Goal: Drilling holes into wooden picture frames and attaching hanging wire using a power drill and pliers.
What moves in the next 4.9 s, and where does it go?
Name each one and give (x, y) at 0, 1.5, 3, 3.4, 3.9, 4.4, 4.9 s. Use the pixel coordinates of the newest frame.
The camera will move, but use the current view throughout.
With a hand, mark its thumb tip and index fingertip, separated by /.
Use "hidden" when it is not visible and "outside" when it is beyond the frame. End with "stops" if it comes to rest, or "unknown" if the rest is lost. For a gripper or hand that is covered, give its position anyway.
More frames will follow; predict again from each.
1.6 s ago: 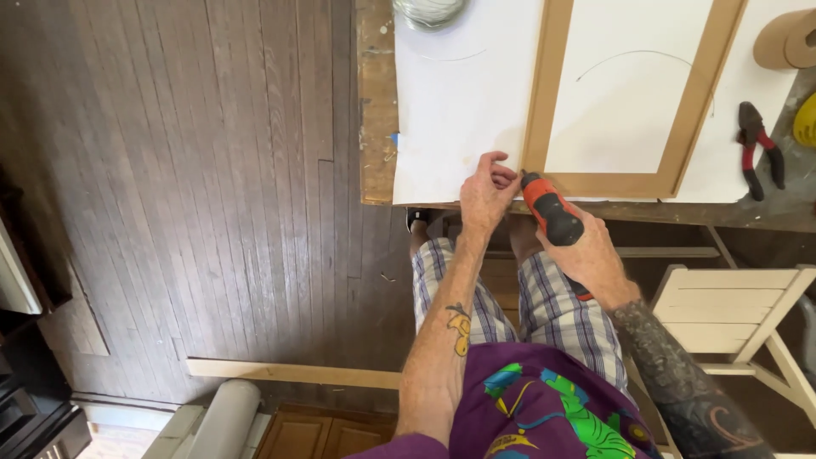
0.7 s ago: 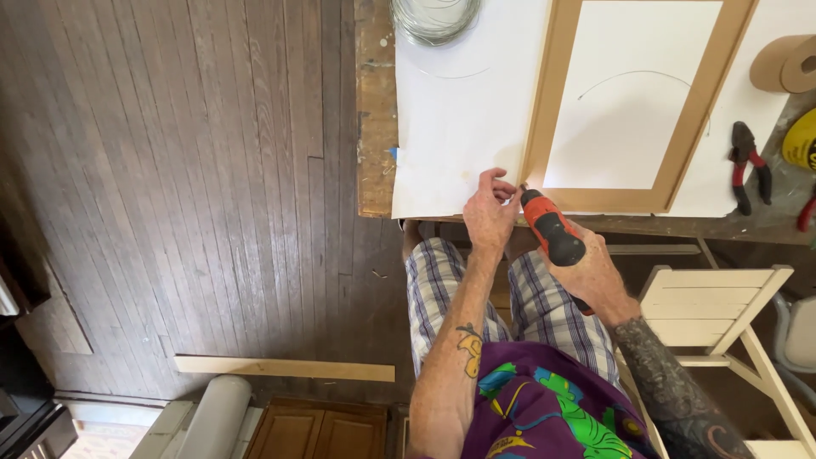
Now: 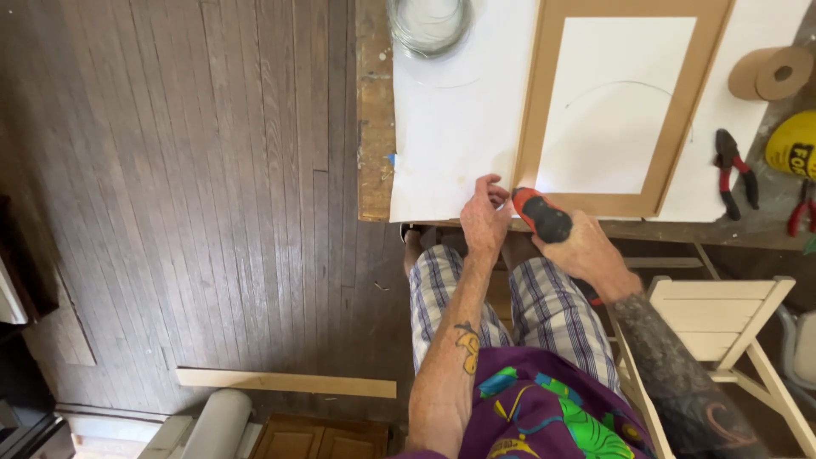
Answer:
orange and black cordless drill: (541, 215) (670, 262) (677, 255) (678, 255) (683, 252) (686, 252) (692, 248)
left hand: (513, 198)/(498, 182) (667, 198)/(636, 213) (669, 202)/(651, 218) stops
right hand: (533, 243)/(548, 242) (651, 273)/(663, 255) (658, 268)/(667, 253) (661, 266)/(667, 254) (664, 267)/(673, 251) (667, 265)/(675, 251) (677, 261)/(681, 249)

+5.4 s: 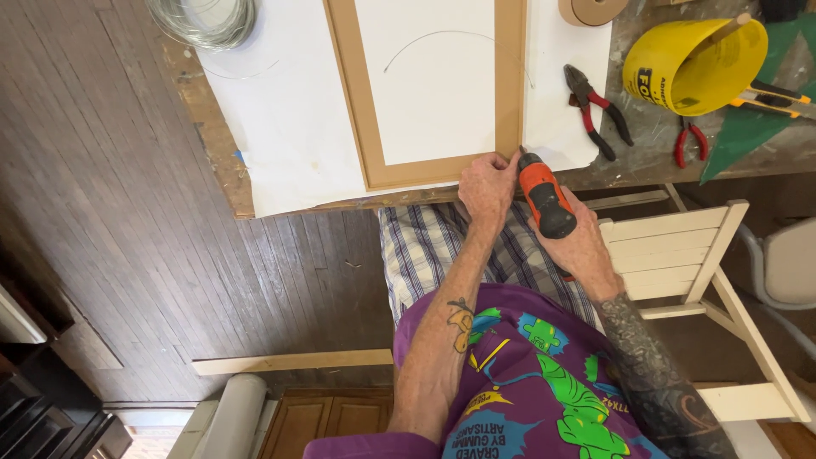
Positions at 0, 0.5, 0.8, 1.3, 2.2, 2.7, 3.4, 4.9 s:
orange and black cordless drill: (544, 195) (550, 186) (554, 183) (554, 177) (685, 230) (712, 197) (723, 176) (579, 171)
left hand: (521, 154)/(512, 175) (522, 153)/(516, 170) (521, 153)/(516, 169) (523, 155)/(517, 169) (563, 94)/(559, 85) outside outside (337, 163)/(334, 157)
right hand: (530, 219)/(542, 206) (540, 217)/(550, 202) (544, 211)/(555, 204) (548, 209)/(557, 203) (620, 229)/(666, 197) (652, 195)/(698, 167) (665, 195)/(707, 171) (474, 20)/(474, 11)

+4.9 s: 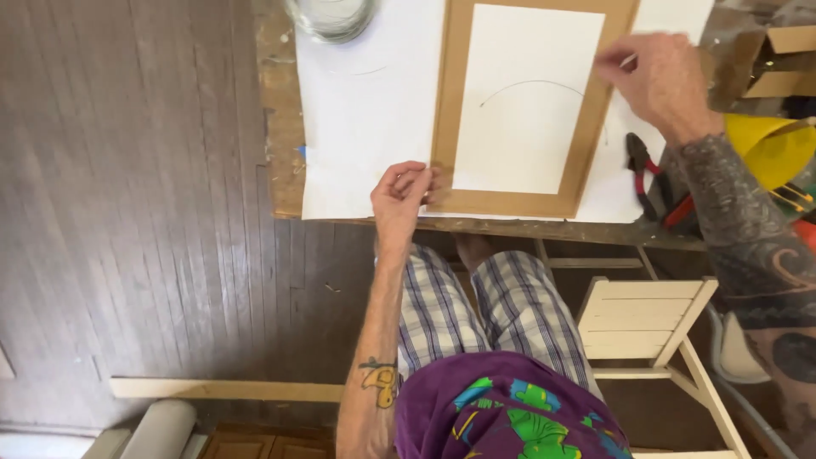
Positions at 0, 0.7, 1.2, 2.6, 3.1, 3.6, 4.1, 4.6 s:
short piece of hanging wire: (551, 83) (520, 161) (502, 181) (509, 127) (504, 121) stops
left hand: (430, 176)/(426, 169) (426, 188)/(425, 181) (414, 183)/(410, 175) (422, 184)/(425, 175) (425, 185)/(428, 175) stops
right hand: (591, 72)/(591, 65) (560, 159)/(559, 153) (474, 189)/(472, 176) (449, 190)/(446, 189) (448, 188)/(444, 187) stops

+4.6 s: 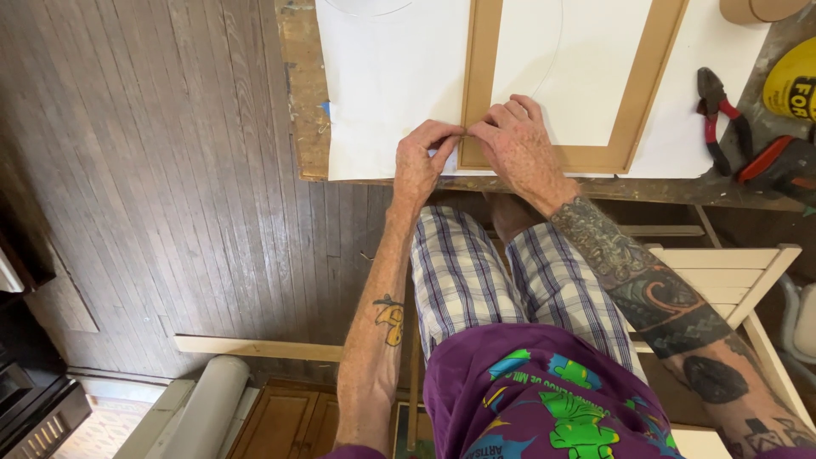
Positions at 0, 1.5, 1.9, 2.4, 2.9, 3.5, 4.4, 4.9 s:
orange and black cordless drill: (780, 163) (778, 217) (546, 222) (504, 200) (503, 198) (497, 190) (507, 178) (512, 177)
short piece of hanging wire: (553, 61) (561, 110) (511, 95) (443, 100) (422, 94) (418, 99) (327, 95) (327, 95)
left hand: (460, 137)/(466, 128) (465, 152)/(466, 145) (468, 155)/(469, 148) (470, 151)/(471, 146) (467, 152)/(471, 147) (469, 153)/(473, 147) (479, 152)/(461, 123) (481, 150)/(461, 122)
right hand: (481, 140)/(476, 137) (815, 198)/(802, 196) (539, 248)/(542, 243) (488, 220)/(501, 224) (484, 219)/(501, 222) (483, 214)/(502, 208) (494, 202)/(506, 192) (502, 203)/(513, 187)

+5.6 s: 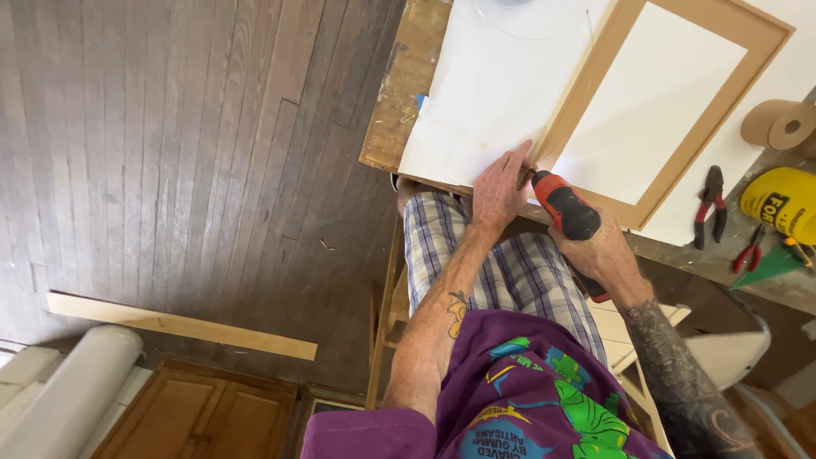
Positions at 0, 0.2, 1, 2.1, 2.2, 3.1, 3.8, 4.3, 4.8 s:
orange and black cordless drill: (565, 205) (567, 216) (752, 266) (765, 242) stops
left hand: (529, 175)/(530, 145) (529, 181)/(533, 150) (534, 146)/(535, 118) (664, 55)/(664, 39) (658, 88)/(668, 77) (662, 172)/(668, 159) (652, 194)/(651, 190) outside outside
right hand: (550, 236)/(563, 232) (557, 248)/(571, 229) (700, 269)/(737, 243) outside outside outside outside outside outside

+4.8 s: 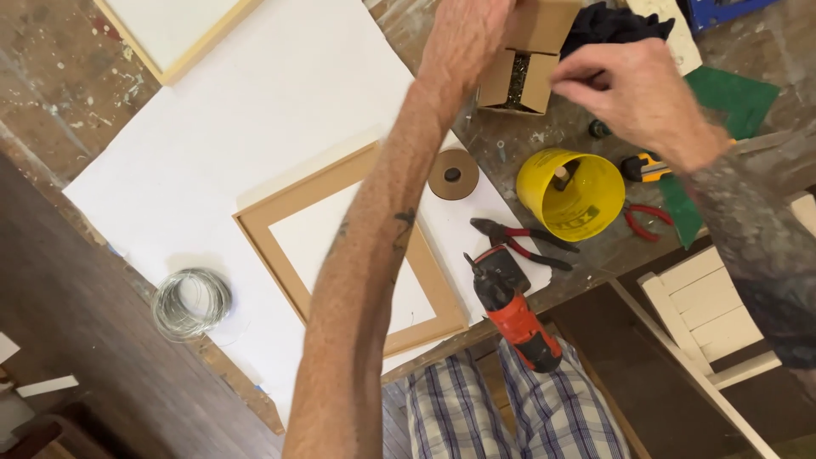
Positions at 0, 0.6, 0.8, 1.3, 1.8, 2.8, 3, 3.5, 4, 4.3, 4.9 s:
short piece of hanging wire: hidden hidden hidden hidden hidden (379, 360) (381, 363) (381, 361) (382, 351) (383, 345) (387, 337)
small cardboard box of screws: (520, 74) (512, 87) (508, 91) (507, 87) (476, 89) hidden hidden hidden hidden hidden hidden
left hand: (478, 3)/outside (479, 73)/(480, 22) (472, 79)/(492, 33) (473, 77)/(490, 29) (433, 83)/(436, 64) (445, 327)/(443, 315) (447, 328)/(442, 311) (452, 327)/(446, 312) (454, 318)/(450, 306) (453, 311)/(454, 301) (450, 311)/(448, 300)
right hand: (554, 90)/(549, 77) (537, 90)/(539, 83) (530, 83)/(525, 77) (512, 82)/(520, 77) (540, 69)/(535, 66) (445, 329)/(454, 316) (445, 332)/(455, 320) (447, 330)/(458, 322) (447, 324)/(452, 315) (450, 318)/(454, 310) (454, 312)/(459, 308)

